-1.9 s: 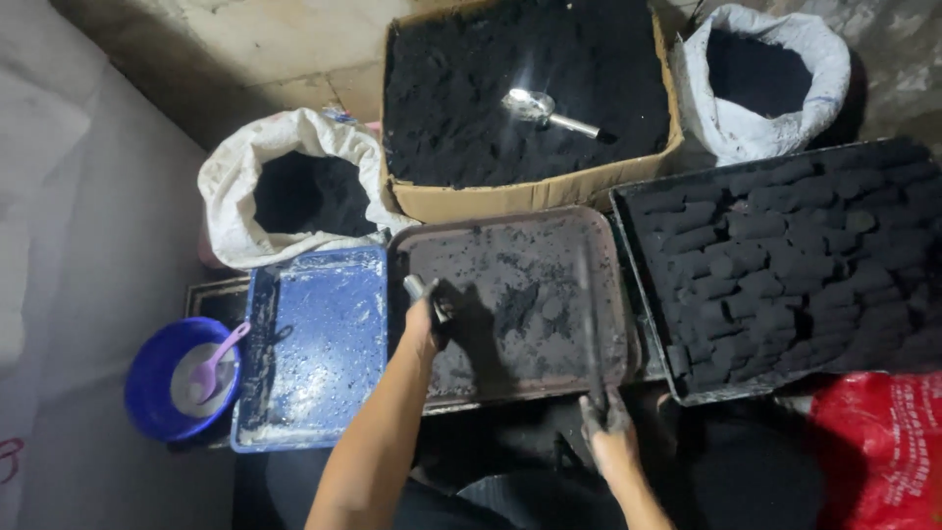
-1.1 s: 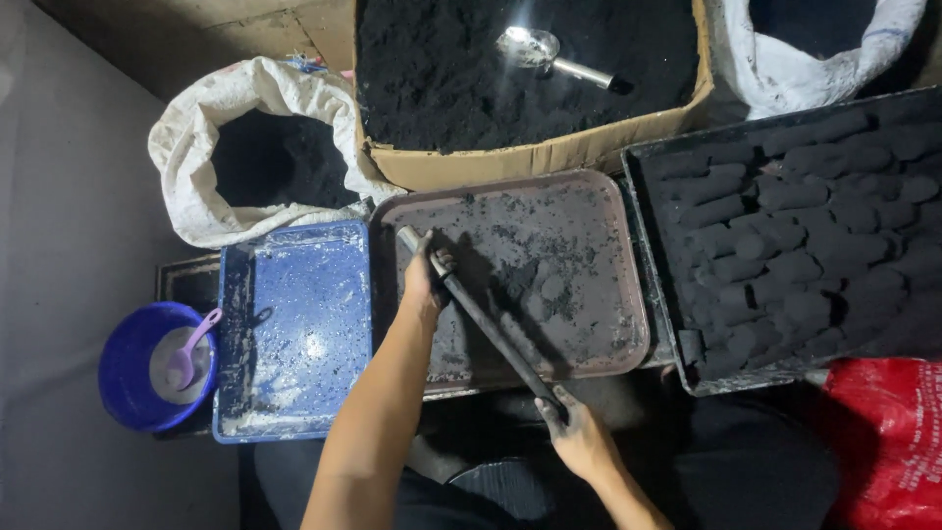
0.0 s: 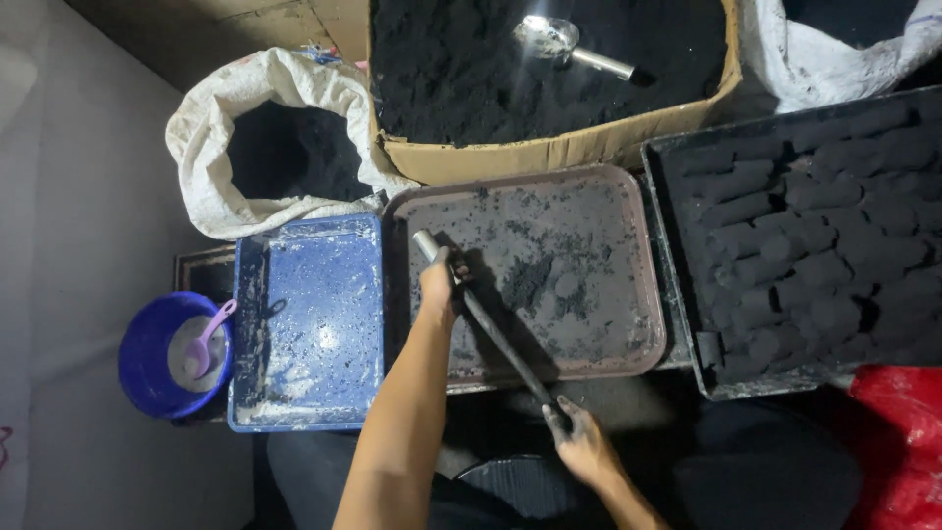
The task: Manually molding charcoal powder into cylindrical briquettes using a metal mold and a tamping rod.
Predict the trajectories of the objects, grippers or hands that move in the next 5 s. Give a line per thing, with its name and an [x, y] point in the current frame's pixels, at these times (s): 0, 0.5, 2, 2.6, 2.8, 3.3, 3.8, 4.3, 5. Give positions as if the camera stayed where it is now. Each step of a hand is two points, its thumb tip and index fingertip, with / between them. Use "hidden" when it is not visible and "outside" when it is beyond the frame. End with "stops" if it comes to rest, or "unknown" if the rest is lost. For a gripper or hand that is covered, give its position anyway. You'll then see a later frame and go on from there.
metal cylindrical mold: [434, 253] [435, 256] [437, 261] [440, 261] [438, 263] [439, 268] [443, 267] [443, 269] [445, 274]
left hand: [449, 248]/[455, 251] [451, 252]/[457, 257] [454, 259]/[462, 267] [456, 261]/[464, 269] [455, 262]/[462, 269] [456, 265]/[466, 273] [460, 264]/[468, 272] [461, 267]/[468, 274] [462, 274]/[470, 284]
right hand: [548, 411]/[561, 404] [546, 414]/[559, 406] [550, 428]/[558, 410] [550, 427]/[562, 415] [550, 422]/[559, 414] [552, 430]/[561, 417] [557, 434]/[566, 416] [550, 418]/[560, 417] [548, 421]/[548, 418]

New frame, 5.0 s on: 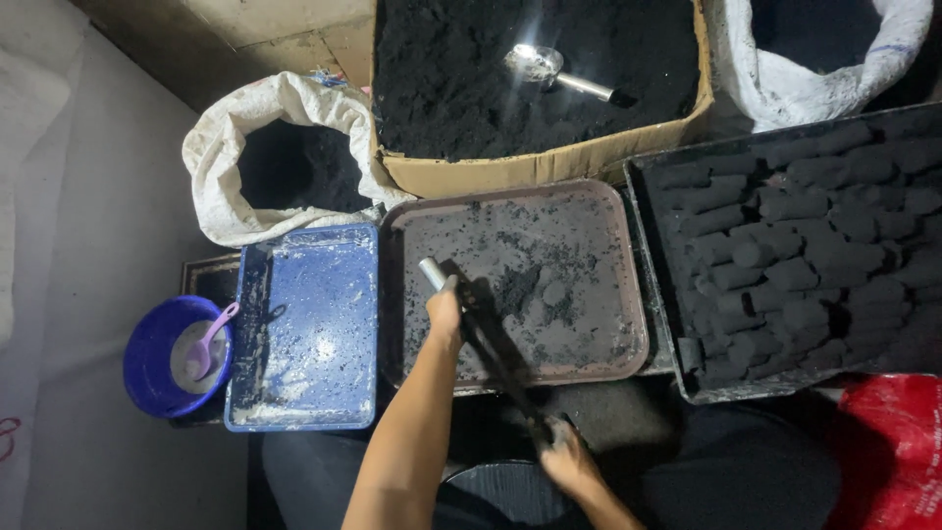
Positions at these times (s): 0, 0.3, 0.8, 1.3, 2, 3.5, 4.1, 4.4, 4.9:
metal cylindrical mold: [437, 278] [437, 281] [436, 284] [443, 285] [444, 286] [418, 302] [430, 302] [439, 309] [468, 327]
long dark tamping rod: [502, 370] [501, 372] [502, 375] [506, 375] [505, 376] [581, 338] [592, 310] [583, 312] [583, 312]
left hand: [453, 278]/[461, 288] [454, 280]/[460, 289] [453, 281]/[457, 291] [462, 285]/[469, 298] [461, 287]/[468, 296] [408, 284]/[421, 277] [435, 296]/[447, 291] [459, 309]/[433, 293] [490, 340]/[476, 318]
right hand: [533, 421]/[535, 420] [534, 422]/[541, 420] [533, 425]/[541, 422] [536, 428]/[533, 415] [528, 420]/[523, 414] [594, 390]/[600, 398] [604, 393]/[619, 349] [562, 354]/[579, 341] [500, 326]/[517, 321]

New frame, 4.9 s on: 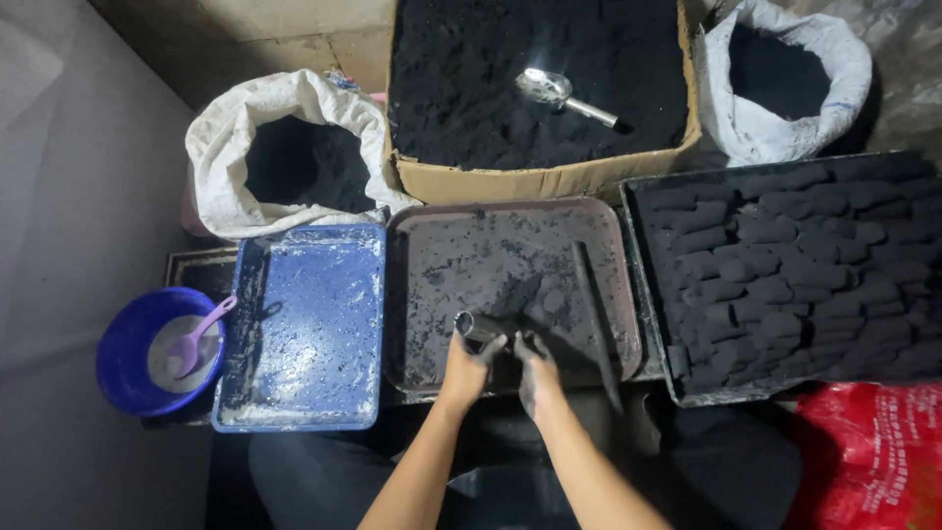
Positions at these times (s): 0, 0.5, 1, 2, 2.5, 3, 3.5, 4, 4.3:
metal cylindrical mold: [480, 327] [497, 329] [494, 332] [442, 276] [445, 275] [449, 280] [462, 287] [461, 292] [461, 296]
long dark tamping rod: [596, 324] [596, 324] [596, 324] [558, 345] [520, 358] [516, 363] [513, 356] stops
left hand: [506, 339]/[492, 318] [486, 334]/[482, 325] [506, 333]/[498, 331] [450, 260]/[448, 270] [458, 262]/[460, 273] [464, 273]/[467, 280] [480, 285]/[485, 299] [480, 288]/[479, 305] [481, 294]/[479, 308]
right hand: [509, 328]/[523, 325] [513, 325]/[526, 314] [527, 320]/[530, 306] [587, 399]/[597, 399] [562, 409]/[573, 410] [552, 410]/[561, 412] [542, 399]/[547, 399] [535, 392]/[542, 392] [533, 394]/[535, 396]

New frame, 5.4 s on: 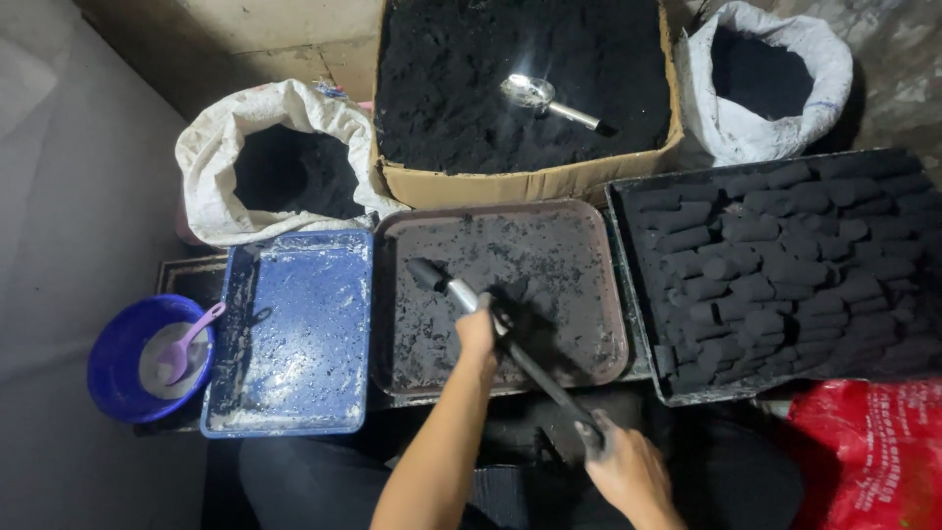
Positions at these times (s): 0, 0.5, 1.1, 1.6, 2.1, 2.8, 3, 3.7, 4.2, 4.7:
metal cylindrical mold: [471, 302] [395, 316] [395, 332] stops
long dark tamping rod: [543, 383] [585, 341] [585, 285] stops
cylindrical charcoal briquette: [428, 274] [428, 273] [428, 273] [428, 273] [428, 273] [424, 268] [424, 270] [461, 259] [595, 236] [702, 170]
left hand: [487, 295]/[492, 306] [415, 322]/[382, 322] [442, 372]/[419, 328] [455, 369]/[442, 336] [456, 373]/[445, 333] [459, 381]/[446, 338] stops
right hand: [582, 420]/[590, 421] [603, 394]/[607, 396] [575, 356]/[598, 326] [505, 275]/[515, 252] [502, 248]/[500, 226] [407, 275]/[423, 242] [413, 284]/[421, 248] [435, 255]/[467, 249] [580, 244]/[583, 222] [692, 183]/[687, 158]

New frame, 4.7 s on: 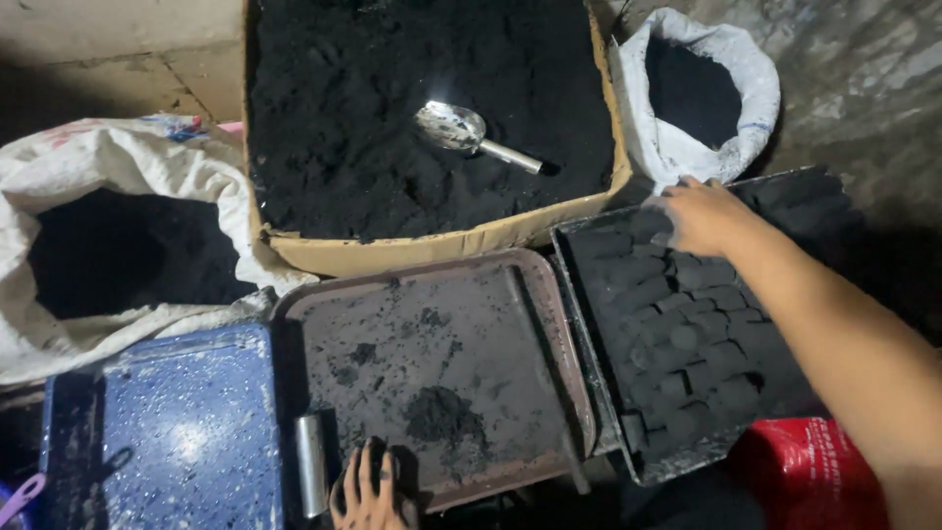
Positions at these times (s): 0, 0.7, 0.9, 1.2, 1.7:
cylindrical charcoal briquette: [656, 221] [623, 237] [624, 237] [615, 243] [615, 243]
left hand: [411, 495]/[390, 450] [426, 482]/[390, 447] [424, 483]/[389, 449] [415, 479]/[384, 444] [410, 404]/[354, 383]
right hand: [650, 241]/[640, 208] [627, 262]/[609, 231] [627, 261]/[611, 231] [612, 251]/[605, 237] [431, 466]/[455, 397]

